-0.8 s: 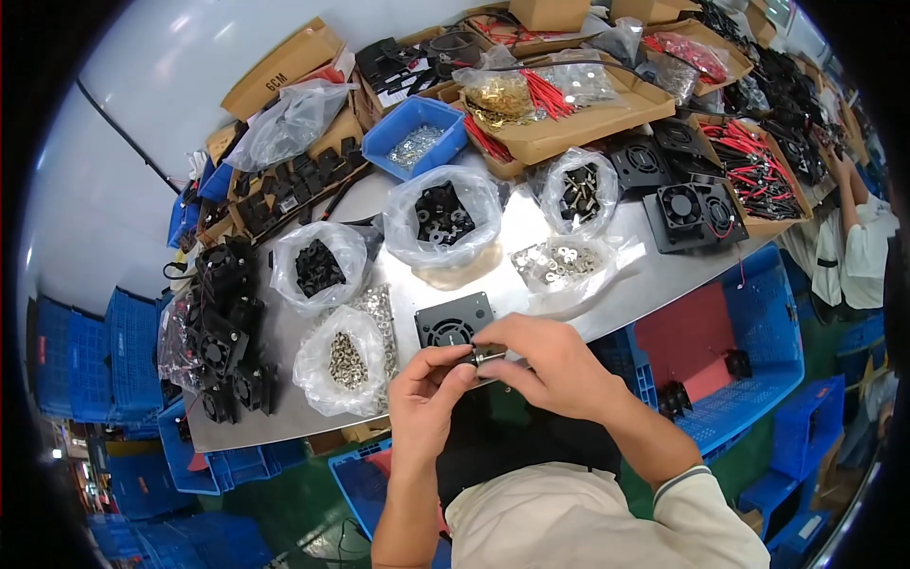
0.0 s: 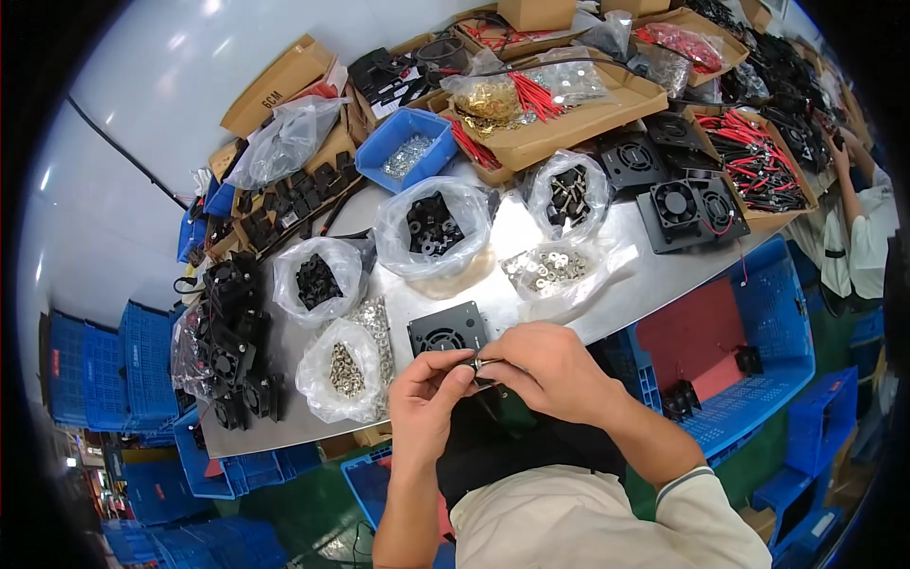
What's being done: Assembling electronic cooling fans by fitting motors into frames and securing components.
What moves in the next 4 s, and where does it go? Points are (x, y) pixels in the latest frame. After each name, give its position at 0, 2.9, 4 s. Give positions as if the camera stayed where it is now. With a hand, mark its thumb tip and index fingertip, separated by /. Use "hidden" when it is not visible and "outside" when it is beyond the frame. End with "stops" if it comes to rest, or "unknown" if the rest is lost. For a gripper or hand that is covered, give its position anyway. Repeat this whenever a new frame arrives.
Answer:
metal bolt with black bushing: (483, 364) (510, 334) (501, 352)
left hand: (465, 368)/(464, 351) outside outside/(157, 561)
right hand: (491, 373)/(488, 358) (525, 341)/(518, 330) (512, 359)/(504, 344)

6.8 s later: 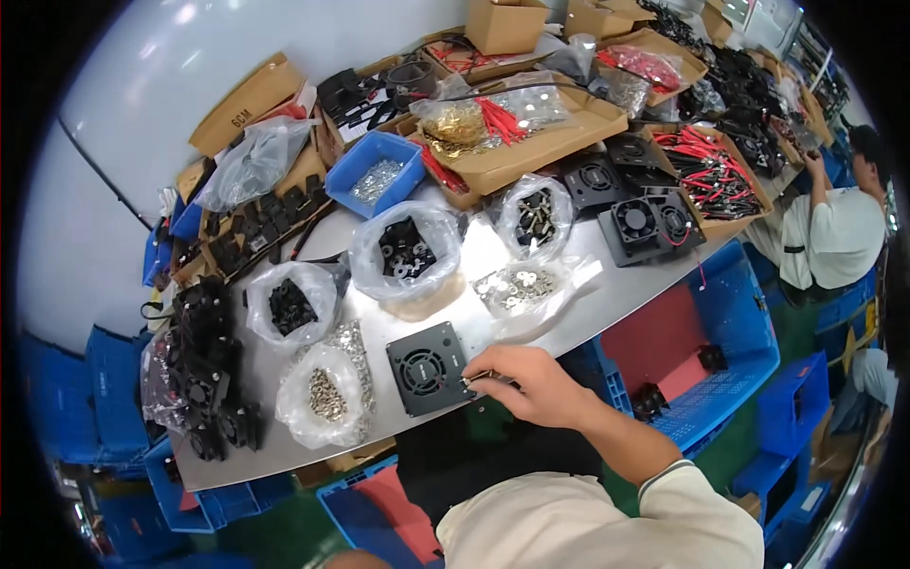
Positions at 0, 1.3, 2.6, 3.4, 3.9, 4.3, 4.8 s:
black cooling fan on square grille plate: (429, 368) (429, 368) (429, 368) (440, 362) (440, 365) (427, 360) (438, 391)
metal bolt with black bushing: (476, 378) (545, 346) (440, 361) (492, 345) (504, 356) (509, 350) (503, 365)
black plastic washer: hidden hidden (422, 361) (488, 345) (498, 356) (505, 350) hidden
right hand: (479, 387)/(471, 375) (542, 352)/(532, 337) (465, 374)/(457, 353) (496, 362)/(482, 333) (514, 363)/(505, 344) (510, 365)/(503, 345) (496, 370)/(493, 353)

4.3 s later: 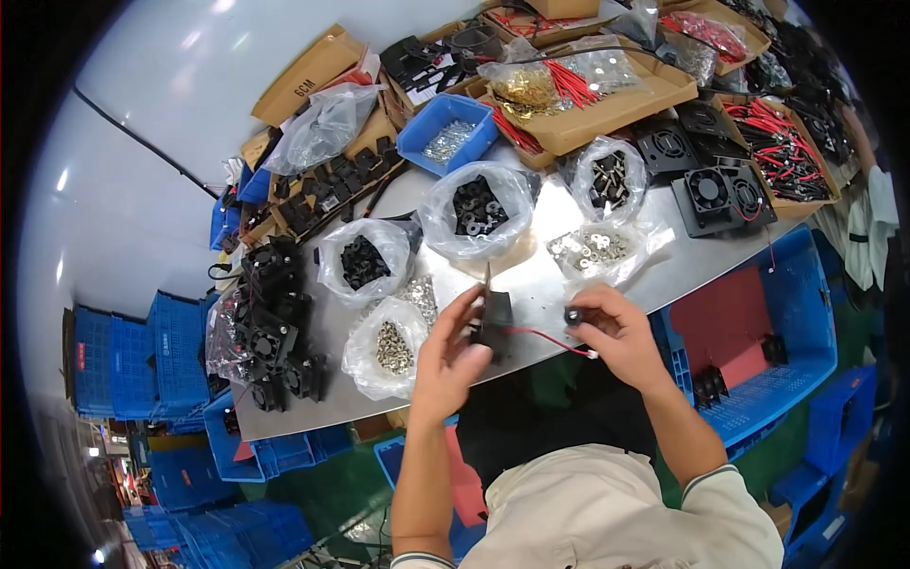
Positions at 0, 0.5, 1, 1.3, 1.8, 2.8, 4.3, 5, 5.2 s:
black cooling fan on square grille plate: (493, 321) (503, 354) (510, 370) (509, 376) (507, 384) (501, 344) (511, 323) (509, 323) (504, 317)
metal bolt with black bushing: (576, 316) (568, 331) (541, 352) (544, 354) (540, 349) (546, 341) hidden hidden hidden
small black plastic insulating ring: hidden hidden hidden hidden hidden hidden hidden (472, 285) (555, 296)
left hand: (502, 354)/(475, 288) (470, 359)/(467, 315) (473, 353)/(492, 323) (471, 361)/(502, 329) (474, 362)/(509, 336) (466, 338)/(465, 301) (536, 351)/(509, 296) (533, 348)/(495, 290) (527, 349)/(493, 289)
right hand: (576, 331)/(569, 310) (561, 335)/(559, 318) (536, 366)/(533, 345) (537, 370)/(528, 340) (533, 364)/(531, 329) (552, 351)/(538, 327) (387, 259)/(382, 253) (482, 291)/(473, 283) (561, 298)/(557, 290)

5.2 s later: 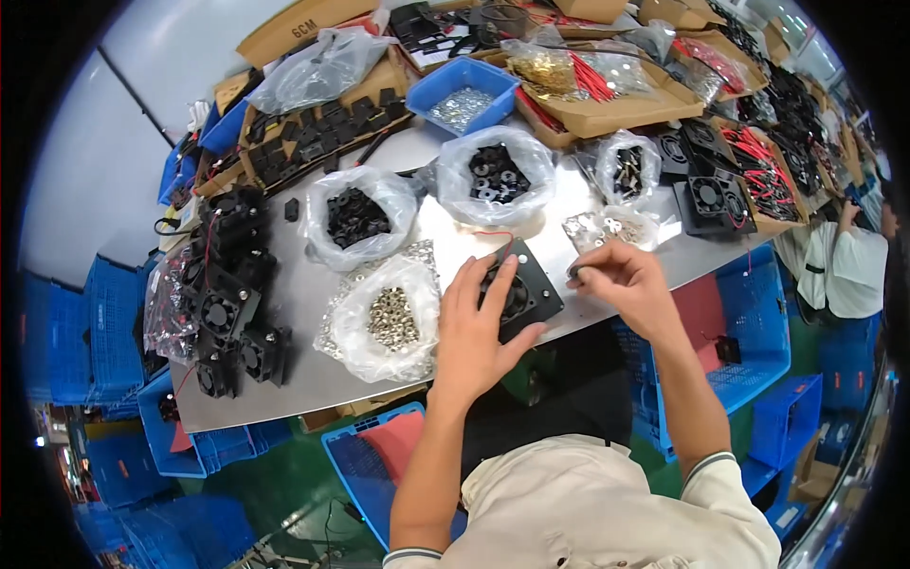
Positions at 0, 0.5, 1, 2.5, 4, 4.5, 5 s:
black cooling fan on square grille plate: (518, 290) (516, 289) (512, 288) hidden (521, 284) (512, 313) (515, 287)
small black plastic insulating ring: (574, 272) (545, 283) (536, 290) hidden hidden hidden hidden
silver flat washer: hidden hidden hidden (601, 235) (549, 288) hidden hidden
small silver nut: hidden hidden hidden hidden (378, 303) (456, 297) (545, 290)
right hand: (581, 274)/(575, 266) (554, 290)/(547, 281) (545, 289)/(543, 286) (607, 235)/(609, 226) (406, 331)/(397, 315) (499, 285)/(483, 269) (560, 295)/(550, 282)

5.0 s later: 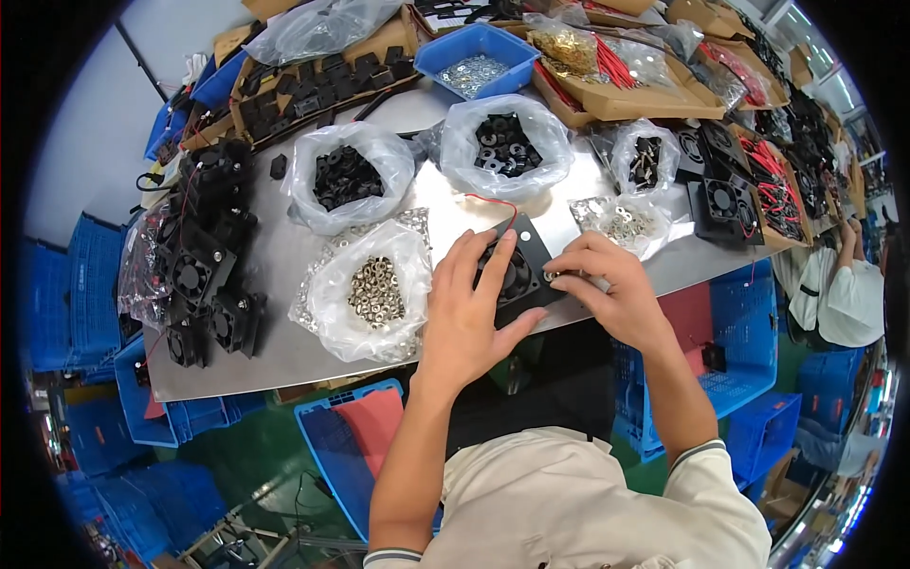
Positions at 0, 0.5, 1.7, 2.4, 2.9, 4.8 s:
small silver nut: (549, 276) (548, 276) (567, 262) (558, 271) (548, 277) hidden
right hand: (565, 283)/(556, 267) (557, 284)/(550, 267) (574, 272)/(566, 262) (568, 282)/(559, 267) (559, 285)/(552, 272) (548, 259)/(551, 252)

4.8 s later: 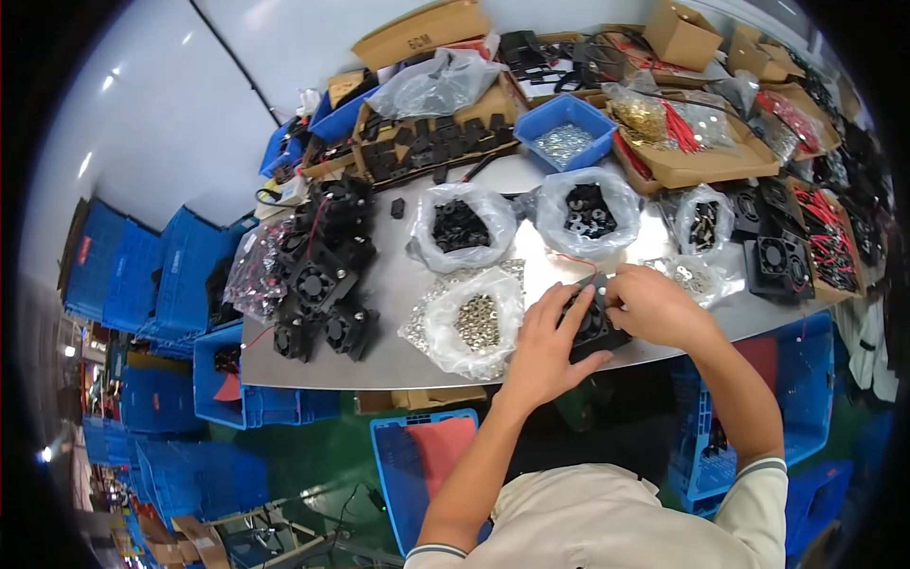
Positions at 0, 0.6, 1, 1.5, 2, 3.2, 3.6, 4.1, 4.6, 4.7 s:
small silver nut: hidden hidden hidden hidden (658, 316) (621, 329) stops
right hand: (616, 309)/(620, 304) (601, 285)/(588, 265) (603, 290)/(590, 285) (605, 292)/(595, 288) (666, 319)/(667, 309) (627, 338)/(622, 324) (624, 341)/(621, 317) (626, 344)/(615, 316) (623, 338)/(619, 324) (620, 340)/(619, 322)

